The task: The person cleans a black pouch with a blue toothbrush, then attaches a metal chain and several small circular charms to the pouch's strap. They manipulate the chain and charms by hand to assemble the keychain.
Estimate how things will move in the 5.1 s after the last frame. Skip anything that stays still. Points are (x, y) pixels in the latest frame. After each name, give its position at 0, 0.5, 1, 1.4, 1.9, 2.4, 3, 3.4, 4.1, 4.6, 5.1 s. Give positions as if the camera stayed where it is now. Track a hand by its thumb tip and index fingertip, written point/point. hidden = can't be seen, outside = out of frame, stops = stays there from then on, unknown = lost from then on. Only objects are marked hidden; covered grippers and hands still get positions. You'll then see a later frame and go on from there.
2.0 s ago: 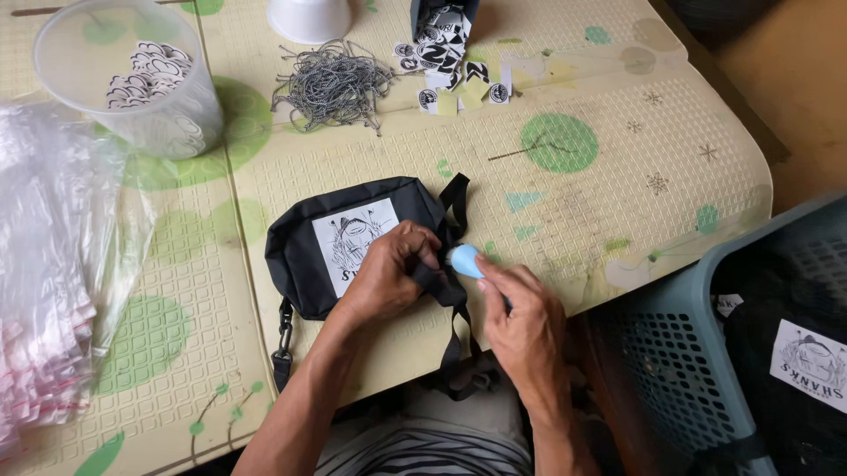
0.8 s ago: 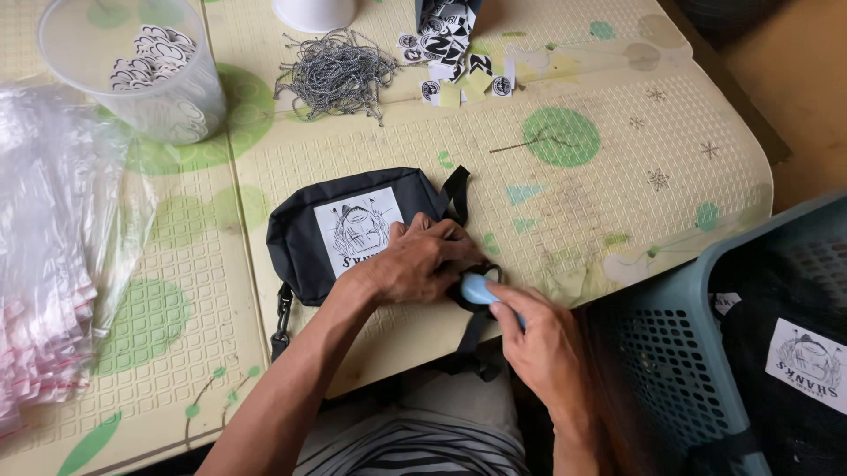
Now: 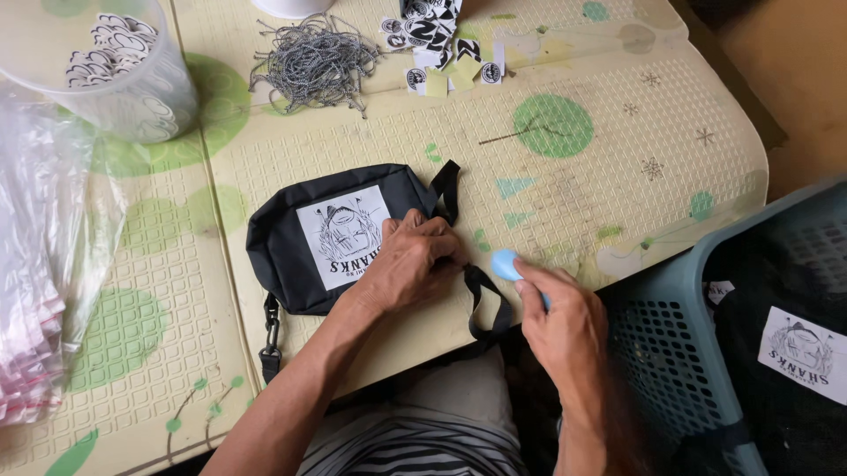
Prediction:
blue toothbrush: (521, 278) (493, 295) (508, 270) (495, 293) (393, 284) (532, 241) (438, 273) (294, 353) (490, 260) (418, 228) (458, 250)
left hand: (454, 265)/(456, 266) (467, 255)/(464, 253) (479, 244)/(468, 252) (484, 234)/(470, 247) (356, 207)/(368, 204) (377, 320)/(366, 249) (359, 248)/(356, 254) (350, 237)/(327, 251) (361, 244)/(370, 259) (377, 291)/(375, 256) (375, 285)/(368, 238)
right hand: (522, 284)/(518, 258) (497, 305)/(487, 276) (511, 278)/(505, 252) (501, 296)/(491, 274) (398, 293)/(391, 266) (529, 256)/(538, 223) (442, 293)/(433, 268) (303, 369)/(291, 334) (491, 274)/(494, 264) (427, 241)/(413, 219) (471, 263)/(463, 236)

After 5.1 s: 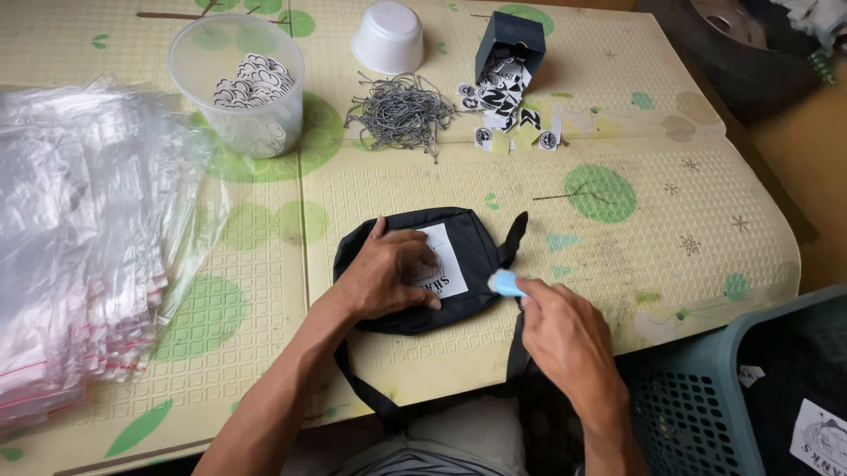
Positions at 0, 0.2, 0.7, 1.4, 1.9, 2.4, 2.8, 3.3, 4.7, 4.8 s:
blue toothbrush: (516, 290) (538, 292) (541, 203) (528, 224) (519, 232) (473, 222) (508, 238) (471, 244) (385, 220) (360, 260)
left hand: (436, 310)/(434, 267) (430, 261)/(429, 234) (472, 218)/(462, 221) (455, 232)/(460, 225) (456, 231)/(442, 221) (452, 231)/(440, 219) (460, 232)/(443, 212) (367, 274)/(368, 261) (389, 300)/(369, 286) (386, 301)/(371, 288)
right hand: (528, 303)/(520, 278) (541, 304)/(537, 275) (549, 216)/(545, 189) (534, 227)/(516, 212) (526, 240)/(505, 228) (481, 231)/(464, 218) (512, 247)/(496, 219) (477, 254)/(464, 232) (393, 231)/(378, 215) (371, 263)/(353, 249)

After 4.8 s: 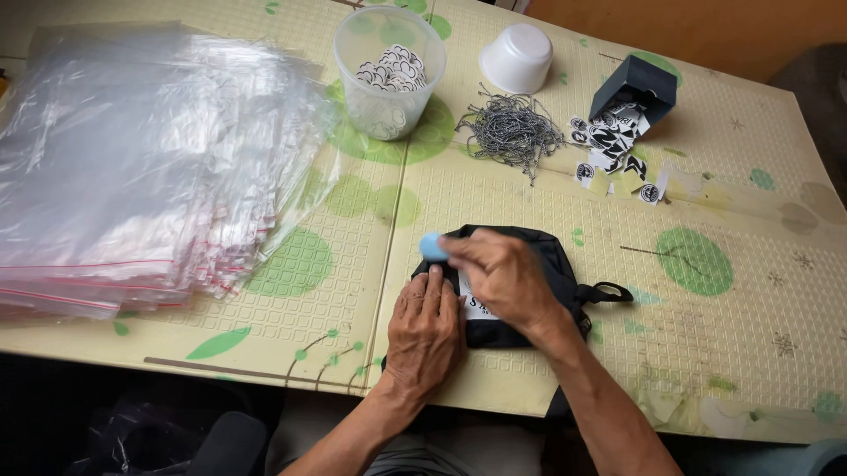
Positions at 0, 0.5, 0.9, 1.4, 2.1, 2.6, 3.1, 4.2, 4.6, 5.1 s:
black pouch with white label and strap: (496, 287) (498, 289) (475, 255) (470, 238) (466, 239) (464, 238) (466, 241) (450, 240) (445, 241) (456, 240)
blue toothbrush: (443, 253) (549, 217) (642, 251) (639, 253) (557, 253) (551, 239) (589, 281) (528, 286) (537, 250) (591, 249)
left hand: (457, 298)/(446, 281) (456, 289)/(442, 268) (439, 250)/(418, 214) (513, 264)/(521, 221) (521, 227)/(516, 233) (515, 228)/(510, 233) (551, 279)/(543, 238) (490, 247)/(491, 224) (482, 243)/(485, 222) (507, 254)/(511, 230)
right hand: (452, 258)/(440, 240) (554, 231)/(550, 209) (647, 265)/(648, 251) (631, 271)/(644, 246) (567, 268)/(555, 248) (564, 249)/(546, 240) (600, 293)/(589, 268) (539, 294)/(521, 281) (539, 260)/(532, 241) (561, 243)/(577, 242)

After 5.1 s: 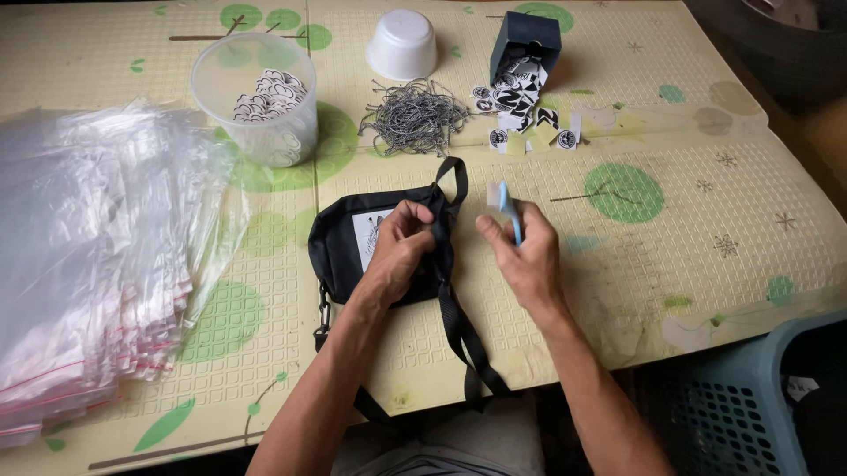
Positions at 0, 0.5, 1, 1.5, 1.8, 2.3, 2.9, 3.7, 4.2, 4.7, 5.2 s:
black pouch with white label and strap: (381, 246) (393, 244) (395, 243) (397, 242) (396, 240) (396, 240) (396, 238) (395, 242) (405, 248) (394, 246) (392, 247)
blue toothbrush: (512, 217) (549, 175) (482, 178) (546, 208) (571, 216) (580, 223) (536, 225) (569, 229) (577, 244) stops
left hand: (434, 245)/(432, 220) (480, 261)/(452, 213) (481, 260)/(454, 210) (494, 266)/(486, 238) (495, 268)/(487, 245) (496, 266)/(486, 247) (497, 267)/(485, 249) (489, 284)/(475, 243) (408, 265)/(386, 218) (403, 265)/(385, 218) (382, 274)/(378, 269)
right hand: (480, 220)/(499, 213) (540, 184)/(542, 183) (478, 186)/(487, 184) (548, 218)/(554, 212) (548, 237)/(575, 219) (587, 237)/(574, 221) (547, 243)/(533, 219) (571, 243)/(579, 216) (418, 231)/(418, 191) (400, 238)/(414, 198) (409, 227)/(420, 199)

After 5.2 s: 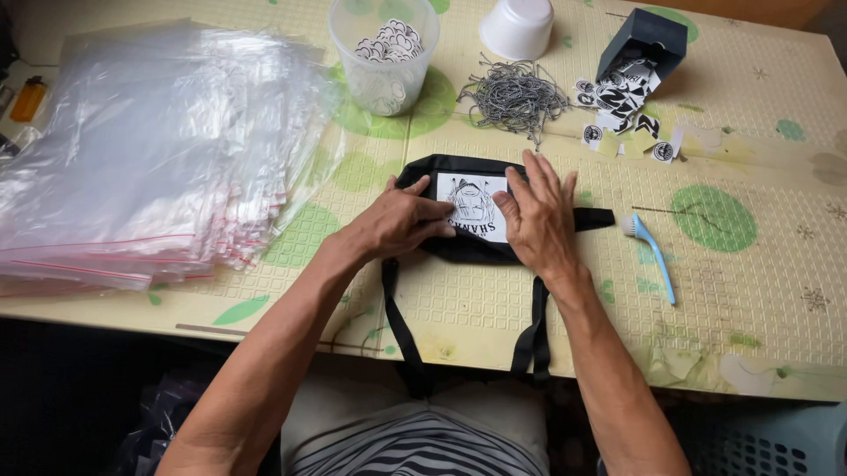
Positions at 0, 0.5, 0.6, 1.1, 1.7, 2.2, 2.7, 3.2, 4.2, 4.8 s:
left hand: (457, 230)/(452, 228) (448, 199)/(437, 210) (445, 199)/(432, 213) (445, 195)/(430, 210) (443, 199)/(426, 211) (444, 200)/(433, 218) (479, 263)/(459, 251) (481, 243)/(471, 241) (479, 255)/(470, 246) (496, 249)/(481, 231)
right hand: (494, 193)/(507, 172) (401, 265)/(410, 264) (391, 268)/(397, 272) (389, 227)/(405, 225) (406, 228)/(407, 225) (451, 265)/(450, 265) (519, 306)/(542, 299) (502, 273)/(512, 277) (526, 251)/(523, 213) (528, 217)/(525, 217)

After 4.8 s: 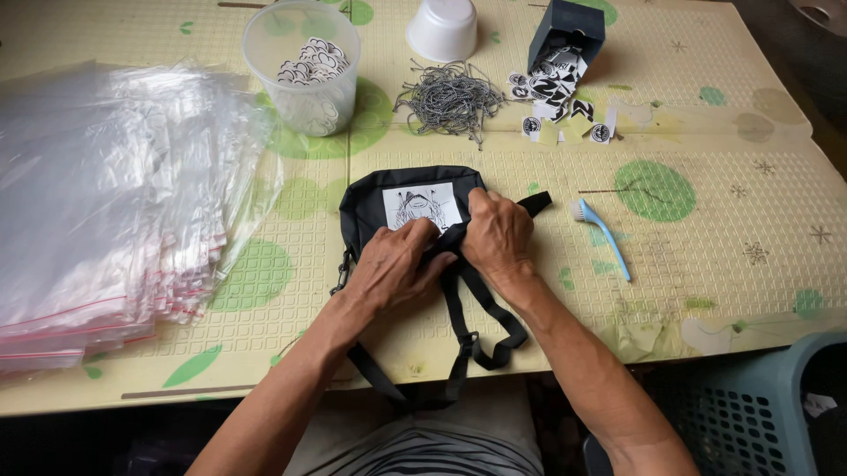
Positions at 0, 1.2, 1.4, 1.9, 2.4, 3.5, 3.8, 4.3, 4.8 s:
left hand: (449, 257)/(432, 241) (449, 248)/(438, 229) (444, 245)/(444, 223) (441, 244)/(447, 218) (442, 247)/(443, 227) (457, 248)/(463, 243) (437, 249)/(443, 230) (444, 257)/(443, 235) (447, 265)/(451, 232)
right hand: (479, 218)/(475, 218) (483, 218)/(480, 200) (474, 224)/(481, 208) (488, 271)/(474, 210) (478, 226)/(478, 212) (478, 210)/(489, 197) (488, 237)/(490, 204) (482, 249)/(492, 207) (493, 224)/(492, 202)

